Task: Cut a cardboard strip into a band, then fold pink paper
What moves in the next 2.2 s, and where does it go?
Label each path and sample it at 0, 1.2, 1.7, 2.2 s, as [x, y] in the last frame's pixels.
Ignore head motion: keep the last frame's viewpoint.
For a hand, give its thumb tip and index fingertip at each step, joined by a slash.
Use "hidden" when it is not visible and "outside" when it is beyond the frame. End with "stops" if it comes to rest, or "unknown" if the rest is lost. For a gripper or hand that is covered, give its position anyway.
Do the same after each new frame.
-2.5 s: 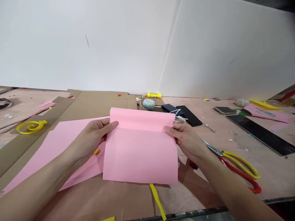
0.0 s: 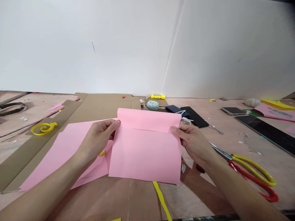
left hand: [120, 119]/[121, 132] [124, 126]/[122, 135] [113, 149]/[125, 149] [132, 193]/[136, 203]
right hand: [169, 127]/[167, 128] [156, 155]/[152, 127] [166, 156]/[156, 164] [167, 200]/[160, 197]

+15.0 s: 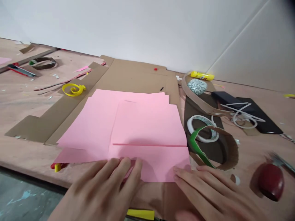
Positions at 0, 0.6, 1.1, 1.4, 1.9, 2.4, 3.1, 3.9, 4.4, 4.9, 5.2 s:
right hand: [186, 195]/[173, 177] [179, 179]/[164, 152] [178, 181]/[164, 154] [175, 181]/[164, 156] [179, 190]/[163, 172] [225, 169]/[194, 149] [183, 168]/[169, 155] [186, 176]/[177, 177] [169, 151]/[151, 148] [148, 171]/[144, 151] [150, 174]/[145, 149]

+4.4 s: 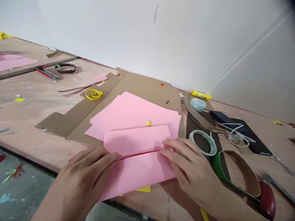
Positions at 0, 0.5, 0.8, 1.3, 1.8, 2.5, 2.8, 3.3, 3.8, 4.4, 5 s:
left hand: [114, 161]/[121, 158] [110, 165]/[120, 158] [118, 187]/[131, 166] [116, 191]/[128, 167] [116, 187]/[134, 159] [126, 182]/[134, 155] [121, 182]/[134, 157] [116, 179]/[133, 160] [116, 179]/[130, 163] [116, 182]/[134, 157] [126, 193]/[131, 157]
right hand: [176, 157]/[160, 153] [158, 173]/[153, 155] [160, 175]/[154, 154] [157, 171]/[152, 153] [160, 167]/[154, 148] [164, 166]/[154, 146] [163, 166]/[154, 146] [163, 167]/[154, 147] [162, 165]/[154, 146] [161, 167]/[153, 145] [160, 169]/[154, 144]

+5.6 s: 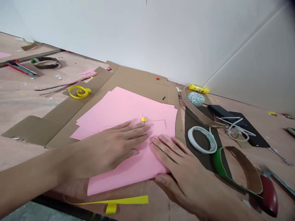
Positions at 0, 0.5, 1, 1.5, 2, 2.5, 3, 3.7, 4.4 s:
left hand: [136, 149]/[153, 137] [129, 146]/[153, 141] [126, 147]/[155, 140] [127, 148]/[153, 141] [125, 146]/[153, 141] [121, 147]/[153, 142] [124, 148]/[154, 142] [124, 148]/[152, 142] [144, 206]/[156, 182]
right hand: [156, 174]/[149, 146] [156, 175]/[150, 146] [157, 174]/[151, 144] [154, 197]/[138, 177] [155, 205]/[138, 177] [157, 207]/[143, 177] [178, 218]/[160, 174] [156, 188]/[156, 144] [165, 179]/[157, 145]

